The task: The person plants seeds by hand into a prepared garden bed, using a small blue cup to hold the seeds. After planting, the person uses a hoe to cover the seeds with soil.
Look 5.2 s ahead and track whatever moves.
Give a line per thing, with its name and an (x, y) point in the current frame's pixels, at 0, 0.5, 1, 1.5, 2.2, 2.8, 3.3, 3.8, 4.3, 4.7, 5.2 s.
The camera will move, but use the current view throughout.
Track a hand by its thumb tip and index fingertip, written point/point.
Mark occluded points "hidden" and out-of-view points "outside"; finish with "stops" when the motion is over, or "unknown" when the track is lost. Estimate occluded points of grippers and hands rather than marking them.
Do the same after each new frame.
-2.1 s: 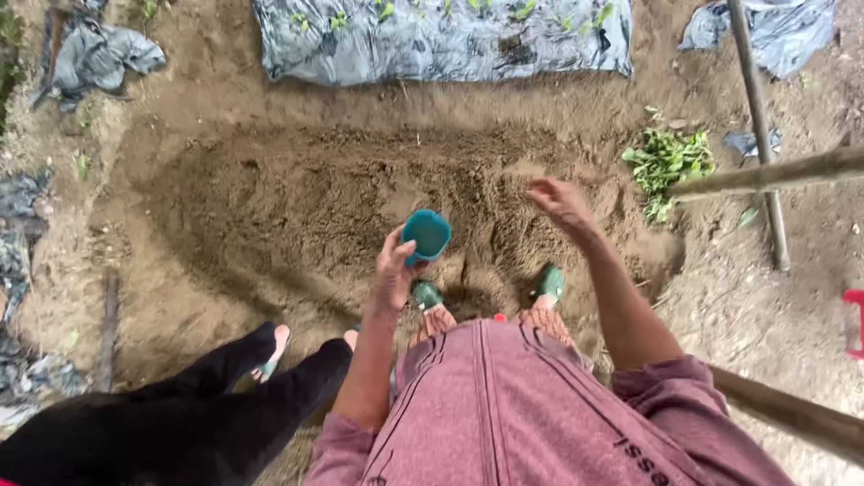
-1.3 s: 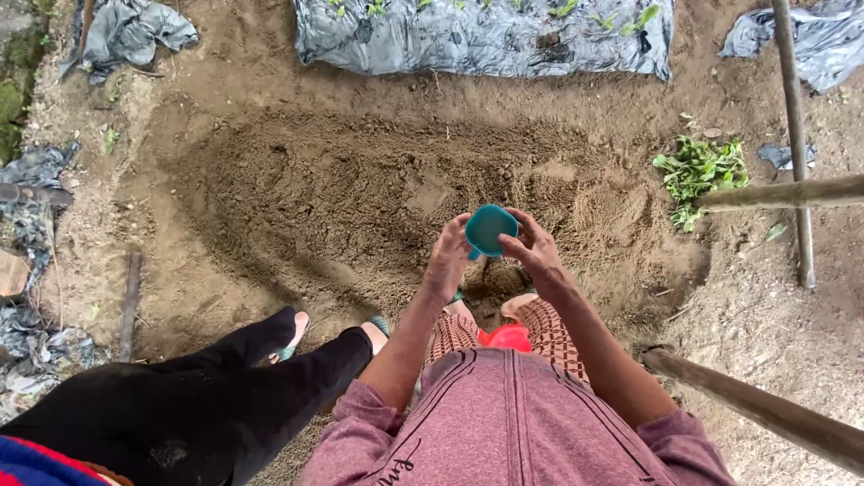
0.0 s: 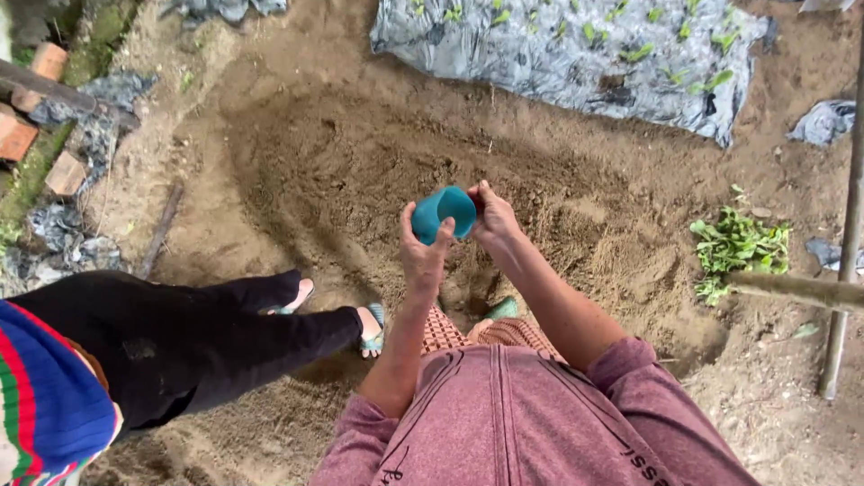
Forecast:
small blue plastic cup: (444, 216) (326, 190) (332, 197) (327, 192) (288, 187) (421, 208) (491, 227) (537, 227) (552, 222) (493, 208) (440, 193)
left hand: (450, 214)/(412, 202) (312, 197)/(304, 189) (314, 201)/(307, 189) (326, 192)/(299, 175) (272, 192)/(266, 184) (389, 196)/(415, 193) (453, 193)/(477, 201) (480, 197)/(485, 213) (295, 96)/(292, 98) (188, 75)/(184, 76) (394, 168)/(410, 180)
right hand: (482, 180)/(471, 192) (413, 158)/(419, 170) (370, 172)/(370, 197) (369, 165)/(370, 183) (385, 163)/(390, 162) (424, 220)/(443, 193) (481, 237)/(525, 215) (544, 240)/(569, 216) (556, 232)/(570, 214) (502, 220)/(517, 203) (443, 205)/(471, 183)

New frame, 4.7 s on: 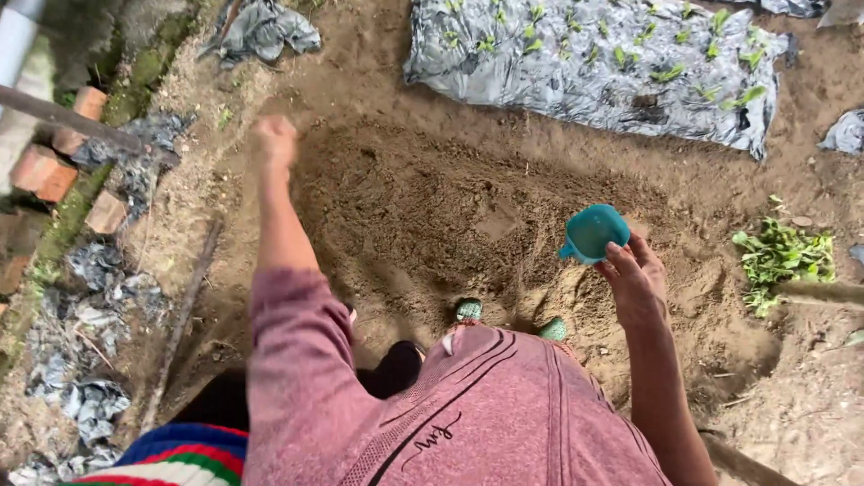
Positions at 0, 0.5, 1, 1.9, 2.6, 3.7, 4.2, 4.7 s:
small blue plastic cup: (595, 234) (544, 221) (564, 221) (577, 233) (569, 227) (602, 225) (588, 229) (528, 225)
left hand: (290, 122)/(287, 122) (478, 198)/(496, 209) (519, 191)/(527, 214) (435, 178)/(449, 187) (514, 204)/(528, 214) (244, 134)/(261, 162) (281, 141)/(278, 143) (472, 209)/(489, 216)
right hand: (609, 246)/(619, 227) (554, 234)/(573, 211) (571, 234)/(593, 210) (591, 244)/(600, 222) (564, 241)/(598, 211) (618, 235)/(628, 217) (601, 236)/(609, 220) (529, 238)/(554, 209)

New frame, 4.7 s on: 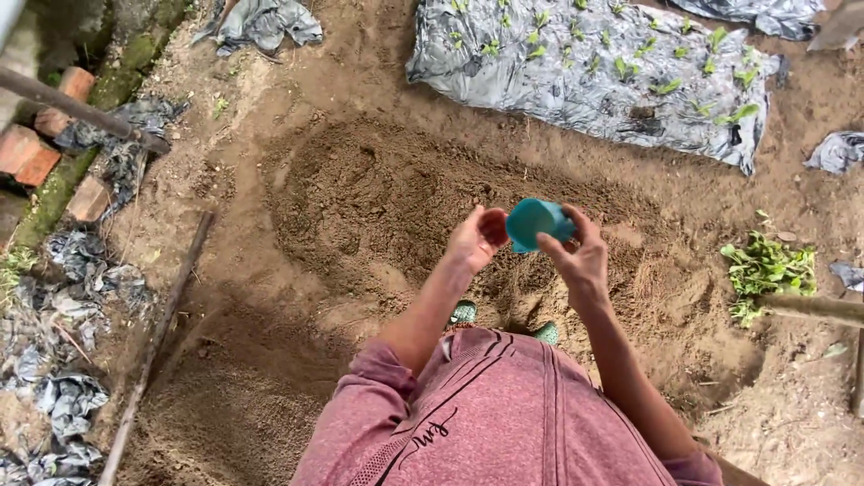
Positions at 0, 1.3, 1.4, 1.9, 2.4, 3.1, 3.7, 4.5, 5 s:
small blue plastic cup: (539, 224) (563, 227) (564, 238) (551, 234) (549, 233) (659, 258) (725, 295) (820, 366) (817, 335)
left hand: (477, 206)/(495, 213) (284, 90)/(285, 98) (289, 106)/(276, 112) (488, 200)/(506, 207) (504, 212)/(511, 222) (281, 78)/(289, 80) (533, 156)/(533, 170) (709, 242)/(701, 250) (726, 270)/(734, 284)
right hand: (539, 237)/(564, 209) (578, 243)/(587, 220) (577, 246)/(586, 224) (559, 245)/(580, 223) (537, 246)/(575, 220) (675, 278)/(677, 259) (736, 312)/(742, 301) (837, 385)/(843, 376) (829, 352)/(848, 345)

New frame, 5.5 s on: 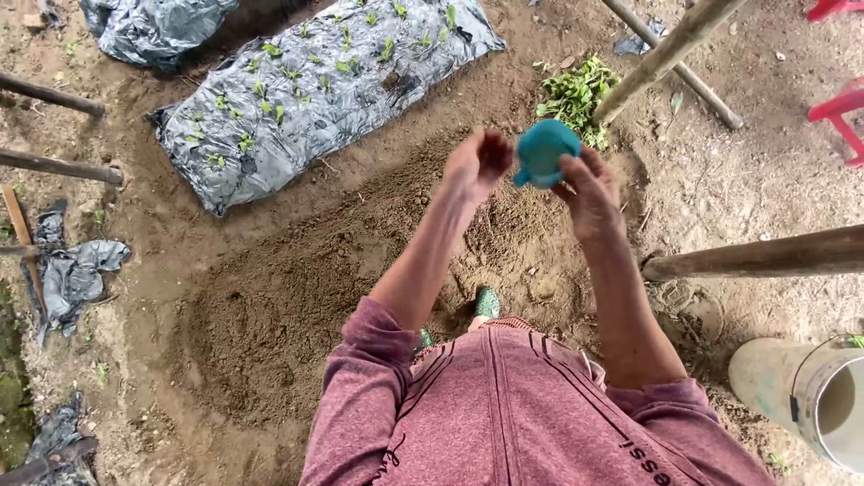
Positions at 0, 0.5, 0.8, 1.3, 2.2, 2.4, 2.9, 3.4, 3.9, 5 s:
small blue plastic cup: (547, 153) (623, 155) (634, 146) (608, 145) (448, 216) (423, 231) (457, 225) (532, 209) (536, 195) (624, 169)
left hand: (476, 130)/(497, 133) (516, 39)/(539, 47) (522, 54)/(539, 66) (500, 124)/(513, 135) (414, 200)/(429, 200) (397, 210)/(408, 215) (396, 191)/(400, 198) (456, 175)/(474, 173) (479, 182)/(499, 180) (511, 89)/(533, 94)
right hand: (563, 158)/(567, 142) (642, 159)/(645, 154) (651, 155)/(655, 161) (624, 149)/(628, 143) (445, 223)/(467, 194) (415, 236)/(443, 204) (462, 230)/(480, 210) (542, 209)/(557, 190) (540, 201)/(558, 179) (643, 176)/(648, 162)

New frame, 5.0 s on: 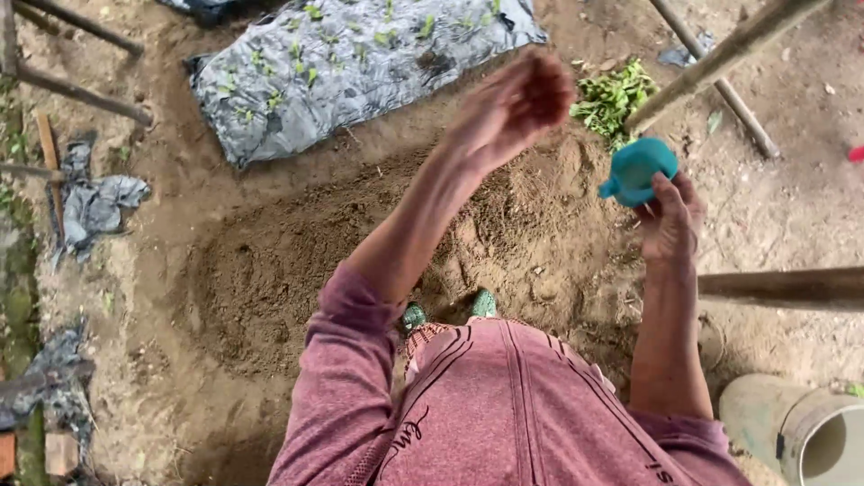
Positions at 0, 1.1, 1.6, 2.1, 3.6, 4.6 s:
small blue plastic cup: (640, 171) (490, 161) (384, 202) (233, 301) (281, 285) (37, 398)
left hand: (536, 65)/(558, 74) (73, 282)/(107, 283) (100, 312)/(116, 313) (189, 331)/(211, 297) (291, 291)/(258, 268) (18, 420)/(25, 405)
right hand: (657, 181)/(665, 168) (505, 162)/(514, 153) (394, 200)/(404, 187) (240, 301)/(246, 281) (308, 245)/(301, 248) outside

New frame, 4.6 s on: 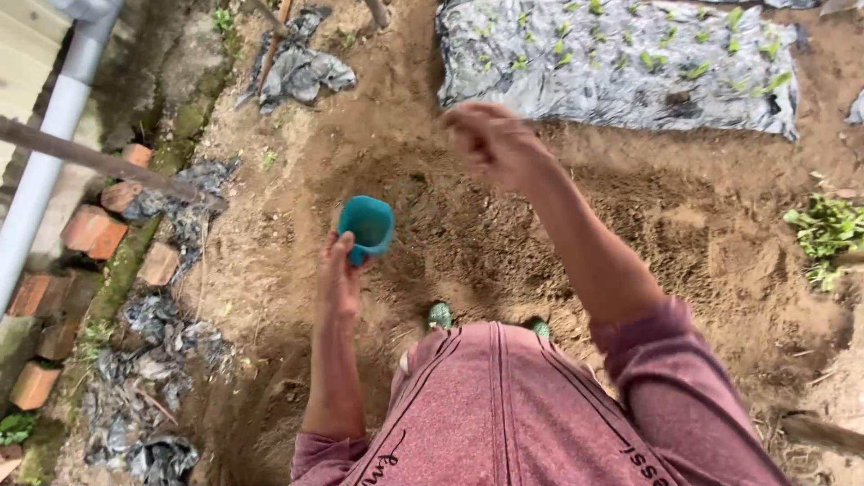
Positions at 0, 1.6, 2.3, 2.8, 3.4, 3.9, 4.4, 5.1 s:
small blue plastic cup: (366, 225) (353, 235) (335, 265) (222, 224) (156, 174) (211, 82) (247, 59) (253, 106)
left hand: (353, 235)/(348, 224) (337, 237)/(338, 224) (321, 275)/(318, 263) (207, 235)/(209, 221) (131, 180)/(138, 173) (187, 79)/(206, 71) (228, 49)/(253, 47) (241, 95)/(263, 92)
right hand: (459, 116)/(451, 130) (611, 247)/(612, 245) (514, 281)/(516, 273) (453, 256)/(459, 255) (399, 255)/(398, 262) (379, 228)/(379, 232) (334, 135)/(337, 135) (311, 116)/(309, 111)

